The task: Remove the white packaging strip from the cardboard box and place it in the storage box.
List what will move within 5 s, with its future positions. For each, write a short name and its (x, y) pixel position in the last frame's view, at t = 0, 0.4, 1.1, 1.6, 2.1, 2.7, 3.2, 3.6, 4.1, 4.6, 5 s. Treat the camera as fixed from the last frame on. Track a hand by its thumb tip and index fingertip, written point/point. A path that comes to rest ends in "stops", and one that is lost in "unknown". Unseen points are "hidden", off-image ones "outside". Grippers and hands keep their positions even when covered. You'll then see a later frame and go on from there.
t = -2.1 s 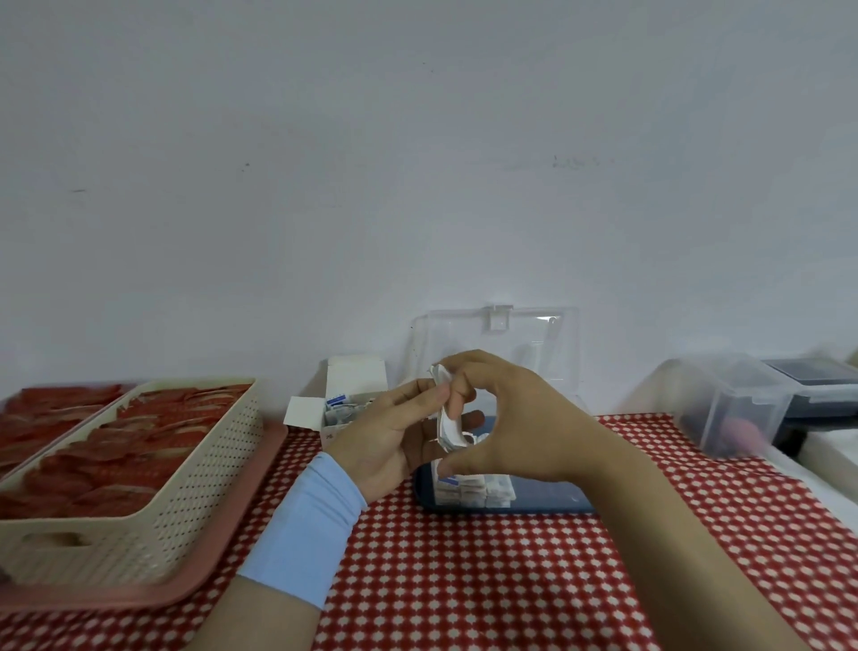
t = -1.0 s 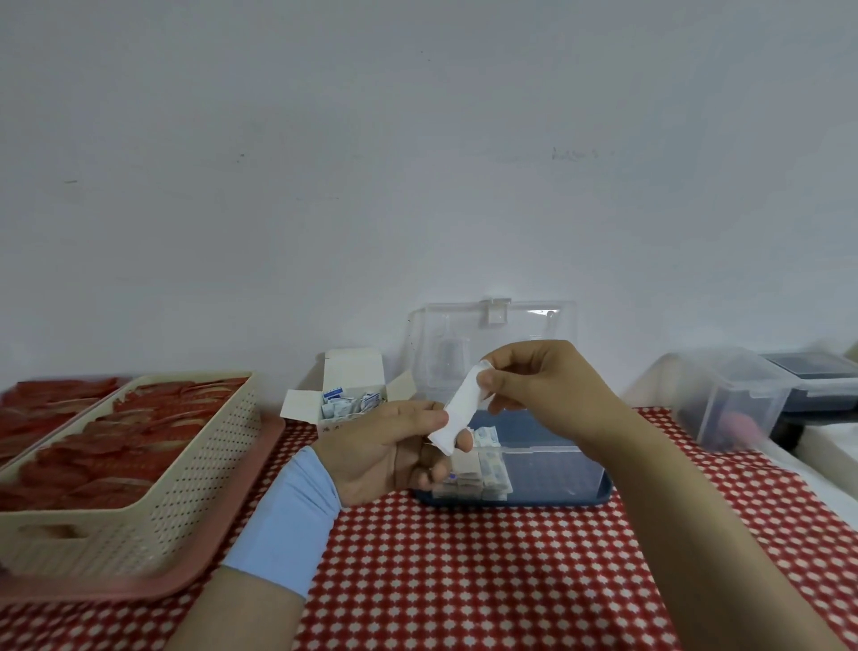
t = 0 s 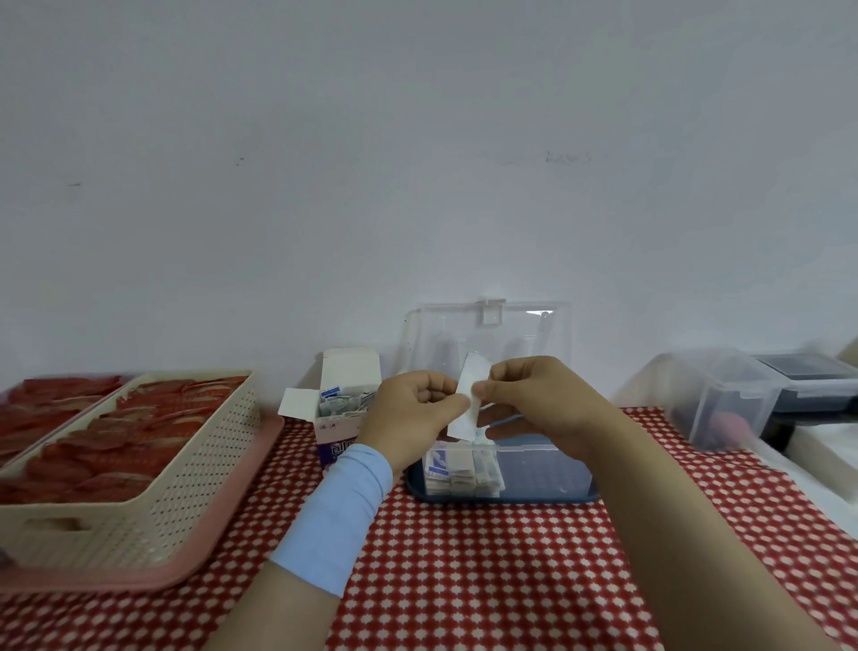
stack of white wrapped bandage strips: (468, 397) (491, 410) (482, 441) (486, 449) stops
stack of white wrapped bandage strips: hidden hidden hidden hidden hidden hidden (349, 393) (342, 369) (368, 345) (361, 392) (389, 395)
left hand: (460, 400)/(465, 396) (459, 417)/(471, 431) (474, 452)/(471, 448) (484, 452)/(466, 474) (440, 385)/(466, 376) (322, 396)/(336, 381) (338, 387)/(347, 387) (332, 363)/(329, 348) (324, 381)/(330, 366) (358, 357)/(358, 346) (380, 359)/(402, 373)
right hand: (474, 390)/(474, 399) (500, 404)/(506, 412) (489, 442)/(503, 444) (503, 435)/(507, 460) (509, 392)/(509, 411) (364, 389)/(343, 392) (351, 372)/(349, 374) (350, 338)/(343, 339) (397, 322)/(388, 321) (374, 359)/(365, 365) (409, 365)/(400, 365)

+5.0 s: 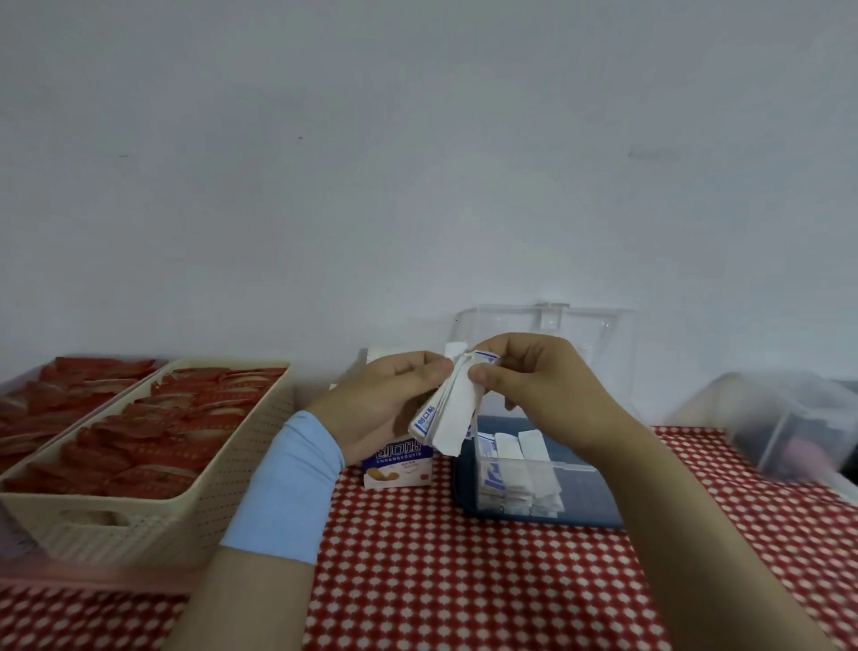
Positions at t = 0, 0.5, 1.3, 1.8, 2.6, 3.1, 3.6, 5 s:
stack of white wrapped bandage strips: (453, 400) (458, 400) (469, 383) (469, 383) (495, 420) (493, 396) (509, 407) (612, 396)
left hand: (449, 361)/(464, 377) (464, 381)/(481, 382) (464, 368)/(485, 370) (472, 377)/(489, 375) (492, 403)/(518, 405) (487, 379)/(515, 383) (495, 393)/(517, 394) (568, 405)/(549, 415)
right hand: (476, 369)/(467, 368) (473, 367)/(459, 336) (458, 387)/(475, 386) (451, 441)/(486, 402) (506, 382)/(494, 389) (468, 459)/(501, 413) (511, 357)/(498, 356) (593, 380)/(593, 382)

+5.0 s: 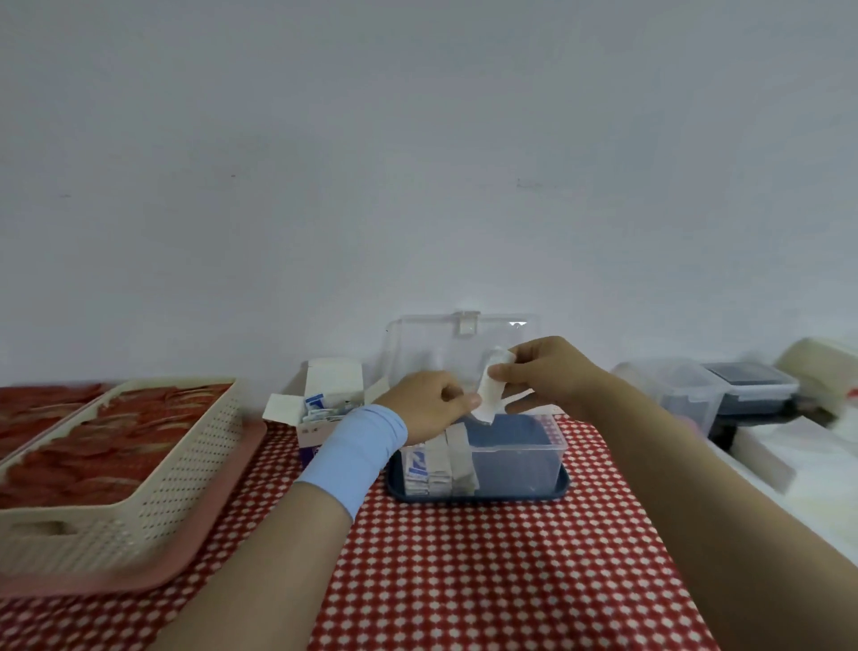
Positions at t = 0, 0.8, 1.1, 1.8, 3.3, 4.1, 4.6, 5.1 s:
stack of white wrapped bandage strips: (492, 385) (483, 463) (481, 464) (452, 450) hidden hidden hidden hidden
stack of white and blue wrapped bandage strips: hidden hidden hidden hidden (299, 374) (277, 372) (305, 369) (326, 380)
left hand: (472, 397)/(461, 408) (472, 476)/(454, 470) (478, 481)/(457, 469) (332, 361)/(346, 360) (293, 367)/(317, 362) (288, 359)/(291, 372) (314, 353)/(307, 360) (315, 354)/(332, 362)
right hand: (494, 375)/(496, 377) (485, 451)/(501, 449) (483, 430)/(501, 445) (393, 358)/(383, 363) (308, 348)/(298, 351) (325, 401)/(322, 410) (354, 352)/(339, 358) (343, 356)/(327, 350)

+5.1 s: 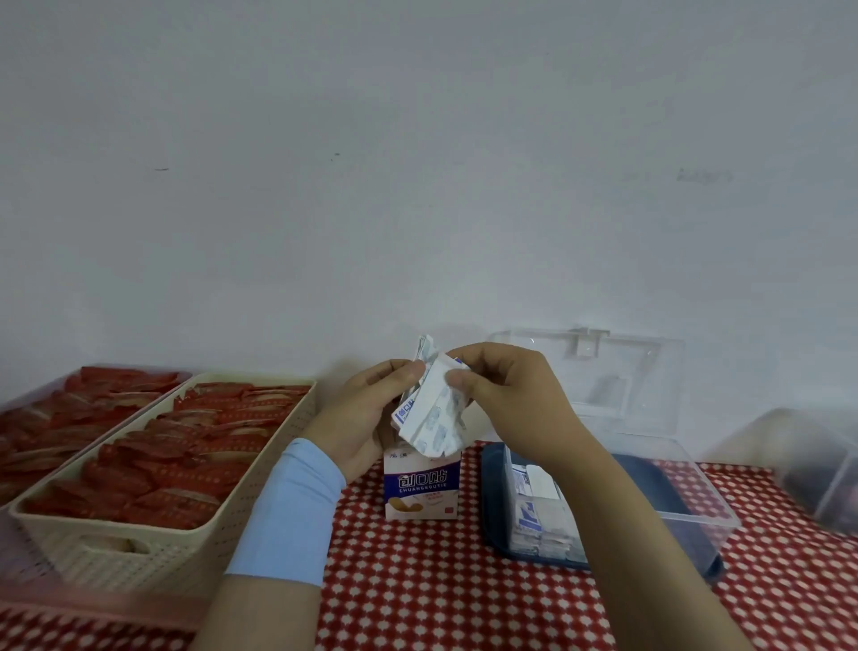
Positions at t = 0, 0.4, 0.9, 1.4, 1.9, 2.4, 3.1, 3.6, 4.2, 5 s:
stack of white and blue wrapped bandage strips: (430, 401) (449, 411) (450, 403) (499, 391) (546, 412) (568, 429) (600, 411) (612, 436) (595, 496) (581, 503)
left hand: (424, 369)/(431, 376) (436, 371)/(461, 380) (448, 369)/(475, 378) (502, 370)/(536, 385) (562, 396)/(583, 405) (589, 436)/(599, 435) (617, 422)/(618, 425) (631, 444)/(623, 445) (578, 481)/(557, 505) (595, 459)/(601, 475)
right hand: (453, 374)/(437, 366) (456, 380)/(448, 369) (447, 373)/(463, 370) (480, 446)/(523, 415) (551, 414)/(572, 410) (591, 400)/(587, 406) (625, 387)/(616, 378) (633, 438)/(627, 436) (608, 501)/(618, 490) (617, 472)/(634, 486)

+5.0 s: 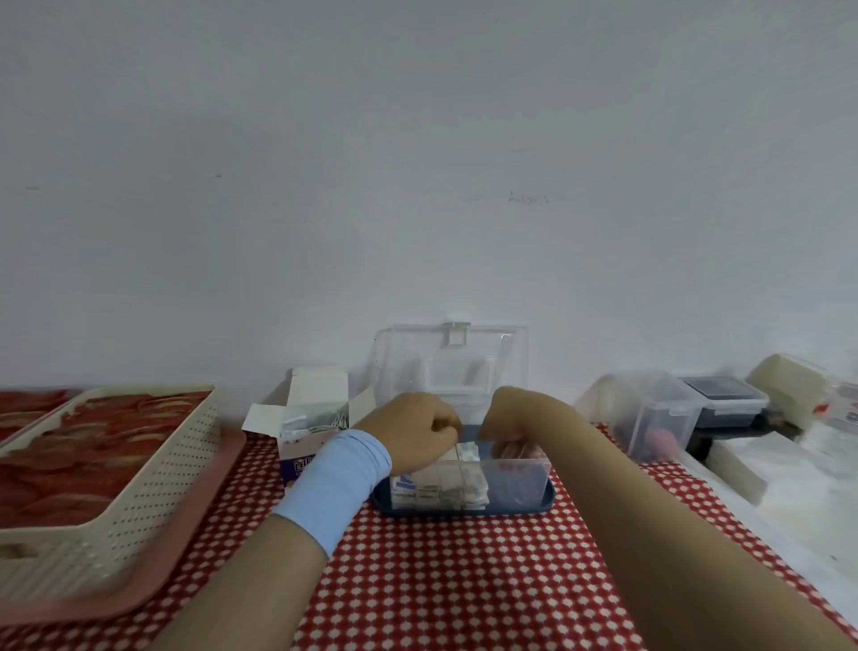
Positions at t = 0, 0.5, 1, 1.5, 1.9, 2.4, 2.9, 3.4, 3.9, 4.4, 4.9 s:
stack of white wrapped bandage strips: hidden hidden hidden (304, 402) (289, 400) (282, 385) (311, 401) (302, 401) (269, 395) (273, 392) (312, 392)
left hand: (449, 425)/(457, 437) (279, 394)/(302, 390) (261, 396)/(285, 382) (291, 396)/(295, 394) (289, 389)/(292, 393) (280, 373)/(283, 369) (309, 380)/(327, 388) (303, 370)/(330, 381) (270, 372)/(277, 344) (274, 369)/(269, 360) (300, 369)/(329, 371)
right hand: (478, 436)/(491, 445) (343, 384)/(333, 384) (284, 418)/(294, 412) (303, 380)/(301, 384) (287, 379)/(299, 394) (335, 373)/(307, 365) (305, 396)/(305, 362) (306, 372)/(310, 363) (320, 417)/(306, 409) (327, 378)/(313, 380) (316, 349)/(302, 341)

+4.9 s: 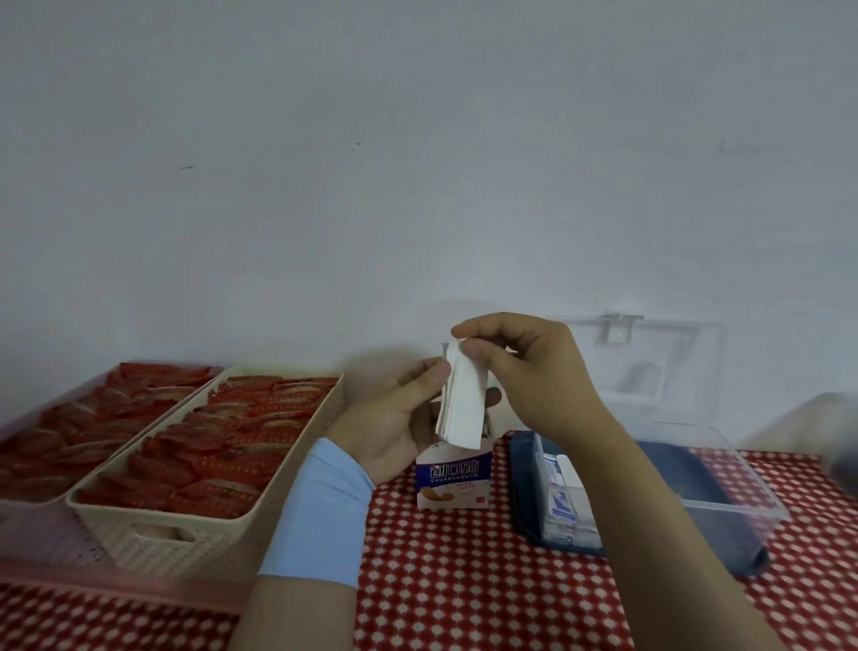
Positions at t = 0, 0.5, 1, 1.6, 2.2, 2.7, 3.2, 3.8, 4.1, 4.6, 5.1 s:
stack of white wrapped bandage strips: (463, 393) (455, 385) (455, 390) (463, 411) (468, 393) (457, 380) (481, 390) (596, 402) (666, 406) (670, 465) (686, 505)
left hand: (449, 366)/(475, 368) (445, 353)/(472, 361) (452, 367)/(472, 360) (464, 388)/(493, 394) (470, 374)/(492, 375) (460, 364)/(489, 368) (478, 376)/(499, 372) (591, 412)/(593, 403) (665, 422)/(664, 414) (643, 464)/(642, 466) (653, 525)/(641, 535)
right hand: (469, 342)/(456, 332) (435, 368)/(461, 374) (436, 399)/(461, 391) (487, 366)/(470, 375) (473, 355)/(468, 330) (443, 440)/(474, 399) (493, 369)/(493, 367) (611, 377)/(610, 374) (675, 396)/(663, 389) (683, 462)/(683, 464) (679, 475)/(695, 479)

